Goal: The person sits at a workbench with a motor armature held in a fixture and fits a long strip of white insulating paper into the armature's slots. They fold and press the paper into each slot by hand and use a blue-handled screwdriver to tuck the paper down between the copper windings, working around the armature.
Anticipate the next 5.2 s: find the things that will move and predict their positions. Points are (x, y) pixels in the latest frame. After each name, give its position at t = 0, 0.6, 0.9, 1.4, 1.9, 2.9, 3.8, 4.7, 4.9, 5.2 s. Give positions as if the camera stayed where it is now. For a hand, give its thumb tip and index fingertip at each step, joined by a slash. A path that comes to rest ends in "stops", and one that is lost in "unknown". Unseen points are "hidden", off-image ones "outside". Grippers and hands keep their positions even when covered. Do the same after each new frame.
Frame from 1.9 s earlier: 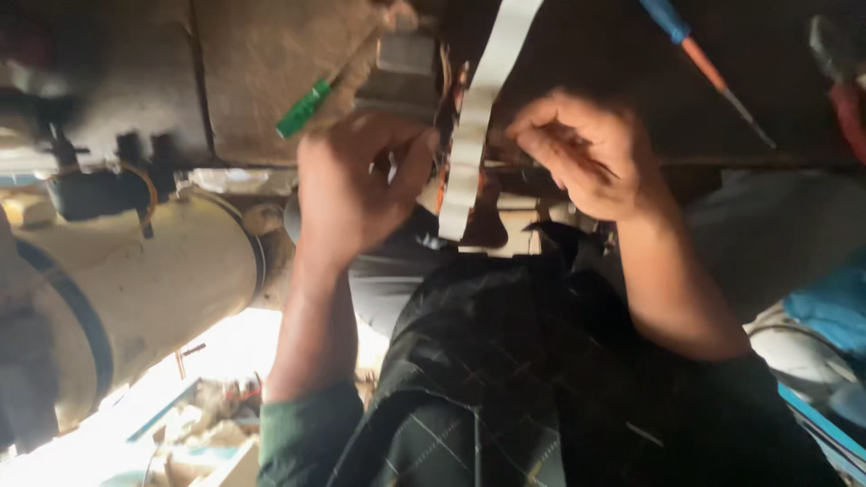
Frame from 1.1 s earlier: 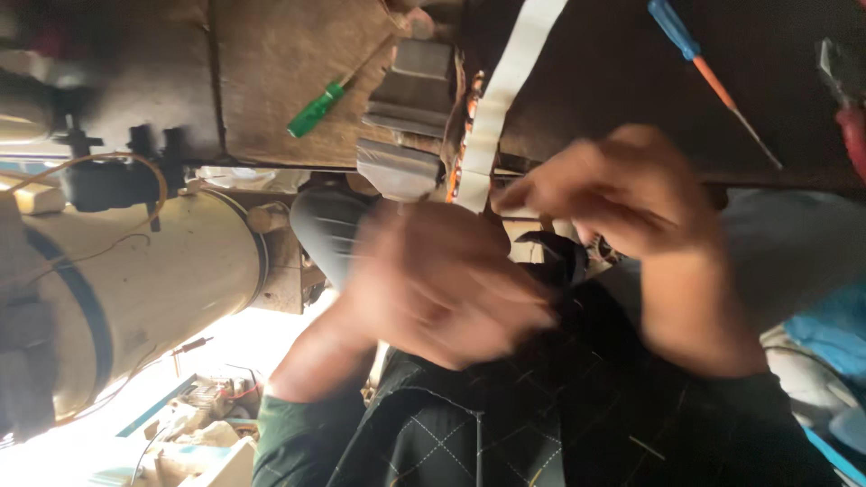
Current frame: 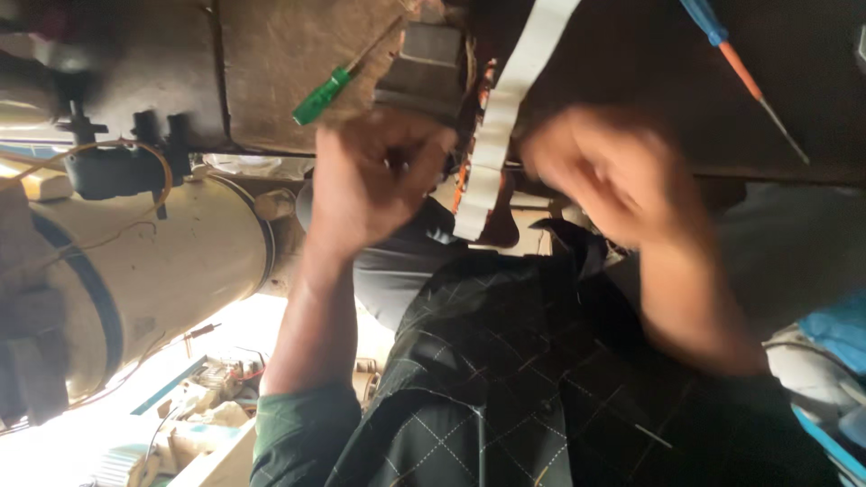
thin copper wire with orange guide sleeve: hidden (598, 265) hidden hidden hidden (571, 220) hidden hidden (582, 246) hidden
left hand: (444, 132)/(436, 134) (471, 178)/(457, 182) (469, 120)/(460, 121) (462, 143)/(454, 146) (442, 144)/(430, 141) (442, 143)/(437, 131) (441, 128)/(436, 129) (460, 110)/(457, 111) (472, 188)/(470, 191) (449, 129)/(438, 138)
right hand: (551, 153)/(532, 151) (612, 242)/(595, 240) (539, 121)/(529, 115) (544, 136)/(526, 134) (569, 164)/(552, 153) (623, 246)/(603, 253) (571, 185)/(550, 172) (555, 132)/(543, 135) (653, 255)/(621, 221) (561, 148)/(543, 139)

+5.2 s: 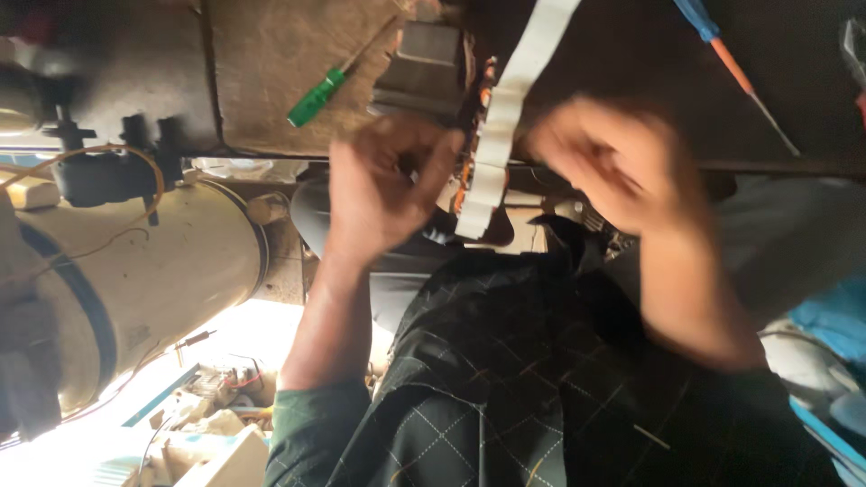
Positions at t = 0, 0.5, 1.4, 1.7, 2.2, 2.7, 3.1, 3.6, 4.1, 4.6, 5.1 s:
thin copper wire with orange guide sleeve: hidden hidden hidden (599, 233) (593, 240) (603, 257) (612, 272) (588, 250) (592, 257) (633, 297) (629, 288)
left hand: (451, 139)/(440, 148) (464, 137)/(455, 137) (514, 244)/(499, 241) (512, 227)/(525, 215) (501, 279)/(513, 268) (532, 281)/(535, 233) (456, 187)/(454, 191) (482, 179)/(479, 183) (526, 213)/(529, 208) (521, 259)/(489, 260) (510, 298)/(509, 283)
right hand: (565, 156)/(546, 148) (572, 139)/(561, 134) (596, 158)/(580, 158) (703, 287)/(670, 276) (717, 303)/(650, 320) (689, 291)/(659, 296) (704, 346)/(648, 338) (639, 301)/(633, 310) (664, 299)/(642, 297) (653, 284)/(625, 300) (707, 339)/(688, 352)

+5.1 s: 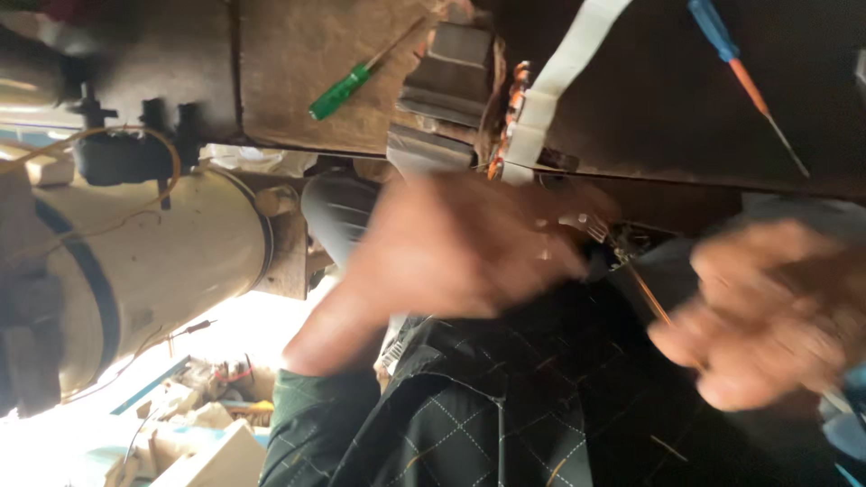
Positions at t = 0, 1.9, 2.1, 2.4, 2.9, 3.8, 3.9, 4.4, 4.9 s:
thin copper wire with orange guide sleeve: (648, 296) hidden hidden hidden (611, 187) (609, 187) (609, 187) (633, 201) (620, 204)
left hand: (535, 299)/(535, 284) (514, 112)/(515, 92) (601, 256)/(611, 230) (503, 120)/(499, 112) (499, 136)/(494, 130) (497, 131)/(487, 124) (495, 134)/(487, 127) (489, 146)/(492, 140) (515, 132)/(502, 131)
right hand: (723, 349)/(706, 360) (560, 114)/(551, 114) (622, 177)/(608, 173) (655, 168)/(642, 162) (644, 208)/(626, 195) (619, 164)/(592, 134) (678, 245)/(642, 226) (704, 252)/(675, 245) (694, 248)/(661, 246)

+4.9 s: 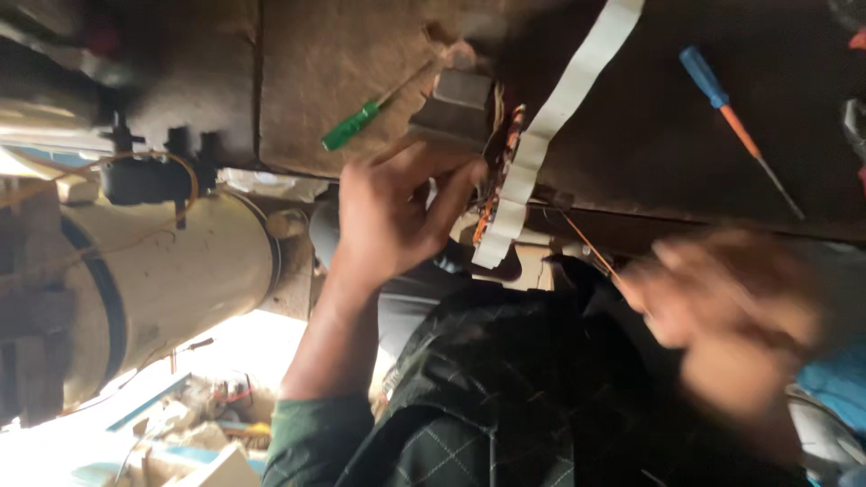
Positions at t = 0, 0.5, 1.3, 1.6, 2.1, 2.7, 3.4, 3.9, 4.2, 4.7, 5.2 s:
thin copper wire with orange guide sleeve: (595, 252) (623, 241) (640, 190) (646, 171) (654, 213) hidden hidden hidden hidden hidden hidden
left hand: (501, 182)/(489, 181) (508, 218)/(519, 193) (580, 194)/(584, 175) (557, 146)/(550, 122) (539, 191)/(543, 153) (506, 216)/(496, 213) (488, 189)/(485, 184) (502, 181)/(499, 177) (521, 319)/(543, 310) (547, 309)/(550, 295) (537, 267)/(537, 255)
right hand: (662, 296)/(631, 292) (618, 246)/(605, 242) (599, 156)/(586, 154) (606, 170)/(587, 167) (645, 228)/(625, 222) (658, 289)/(641, 290) (575, 192)/(561, 184) (583, 213)/(573, 213) (626, 256)/(598, 248) (615, 262)/(593, 256) (584, 237)/(567, 244)

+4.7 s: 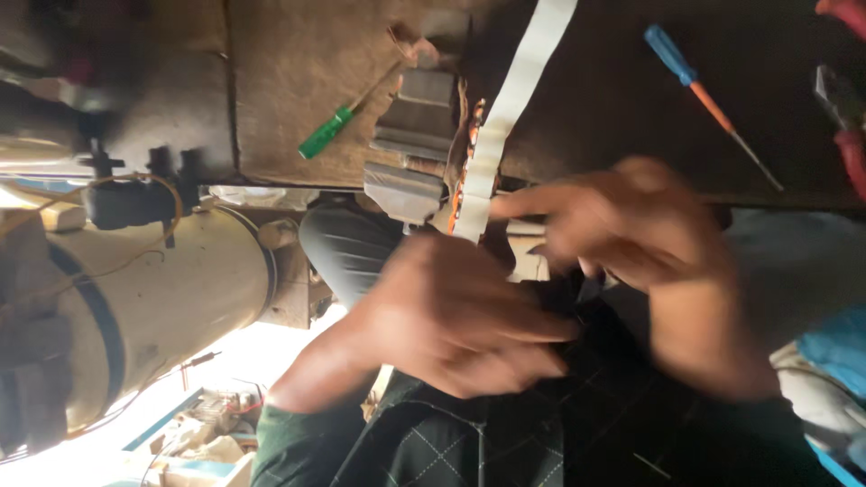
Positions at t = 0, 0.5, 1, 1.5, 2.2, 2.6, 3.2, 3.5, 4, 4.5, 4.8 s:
thin copper wire with orange guide sleeve: hidden hidden hidden hidden (602, 297) (584, 295) (565, 293) (546, 277) (516, 252) (542, 263) (557, 269)
left hand: (521, 301)/(523, 286) (507, 259)/(507, 246) (511, 271)/(503, 265) (500, 212)/(493, 204) (431, 206)/(431, 194) (428, 178)/(425, 177) (452, 217)/(450, 207) (454, 187)/(445, 186) (569, 377)/(572, 357) (530, 316)/(527, 275) (427, 176)/(419, 179)
right hand: (591, 247)/(568, 243) (558, 224)/(541, 232) (546, 220)/(532, 194) (537, 194)/(522, 191) (602, 299)/(581, 295) (565, 223)/(546, 224) (632, 287)/(584, 291) (528, 202)/(514, 197) (576, 246)/(562, 254) (570, 240)/(554, 240) (561, 204)/(545, 201)

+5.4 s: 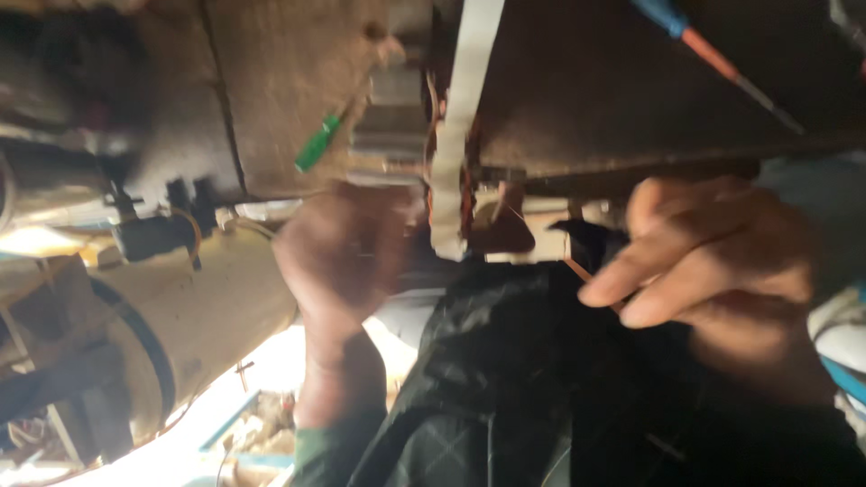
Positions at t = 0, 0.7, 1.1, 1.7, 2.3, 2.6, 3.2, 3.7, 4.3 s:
thin copper wire with orange guide sleeve: (579, 271) hidden hidden hidden hidden hidden (512, 204) hidden hidden
left hand: (433, 208)/(425, 210) (495, 255)/(484, 243) (496, 289)/(493, 274) (449, 229)/(449, 228) (433, 174)/(428, 188) (484, 263)/(477, 258) (554, 294)/(558, 257) (441, 231)/(440, 192) (449, 137)/(451, 111)
right hand: (605, 271)/(586, 251) (541, 211)/(528, 214) (574, 255)/(558, 257) (531, 192)/(514, 196) (518, 176)/(509, 158) (571, 289)/(545, 280) (605, 303)/(586, 284) (603, 275)/(599, 270) (531, 126)/(519, 129)

